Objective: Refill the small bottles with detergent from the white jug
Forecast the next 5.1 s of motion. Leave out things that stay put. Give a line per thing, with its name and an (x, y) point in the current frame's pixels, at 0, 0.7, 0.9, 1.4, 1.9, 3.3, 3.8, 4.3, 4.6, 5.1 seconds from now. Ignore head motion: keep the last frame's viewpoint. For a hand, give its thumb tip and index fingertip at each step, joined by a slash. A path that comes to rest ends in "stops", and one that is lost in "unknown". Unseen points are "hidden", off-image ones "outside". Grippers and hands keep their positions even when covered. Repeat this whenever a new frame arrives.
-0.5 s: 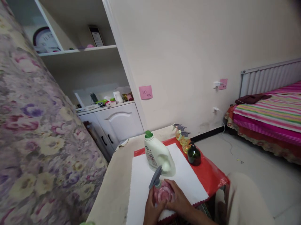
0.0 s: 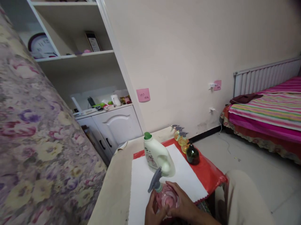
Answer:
pink spray bottle with grey trigger: (165, 196) (168, 196) (174, 194) (174, 198) (175, 193) (202, 165) (203, 166) stops
left hand: (166, 203)/(161, 188) (171, 199)/(161, 188) (174, 199)/(165, 186) unknown
right hand: (169, 217)/(166, 183) (172, 210)/(173, 181) (174, 210)/(173, 181) (181, 222)/(170, 183) (178, 205)/(175, 177) (203, 170)/(200, 155) (204, 173)/(202, 157) (205, 174)/(202, 157) (211, 172)/(211, 160) (179, 171)/(179, 165)

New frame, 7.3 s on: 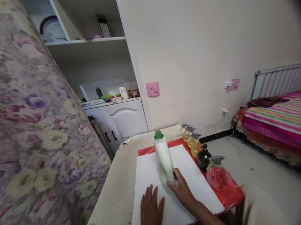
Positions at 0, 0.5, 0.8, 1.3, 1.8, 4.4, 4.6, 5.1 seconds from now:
right hand: (168, 181)/(167, 173) (185, 200)/(183, 187) (186, 200)/(185, 185) (193, 202)/(192, 184) (201, 203)/(196, 188) unknown

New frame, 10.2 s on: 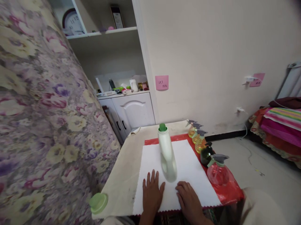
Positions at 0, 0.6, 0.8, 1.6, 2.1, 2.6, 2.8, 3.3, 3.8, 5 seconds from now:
left hand: (162, 183)/(158, 172) (161, 183)/(157, 172) (162, 183)/(157, 172) (162, 183)/(157, 172) (161, 183)/(157, 172) (162, 182)/(157, 172) (162, 183)/(157, 172) (162, 183)/(157, 172) (162, 183)/(157, 172) (166, 187)/(163, 176)

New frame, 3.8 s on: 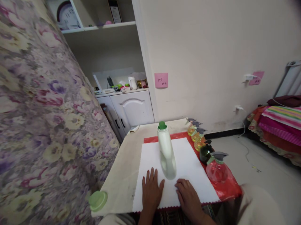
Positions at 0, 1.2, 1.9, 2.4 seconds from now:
left hand: (161, 180)/(157, 170) (166, 184)/(163, 173) (171, 189)/(166, 177) (181, 195)/(180, 183)
right hand: (180, 191)/(175, 188) (180, 190)/(175, 187) (196, 195)/(194, 184) (194, 196)/(194, 183)

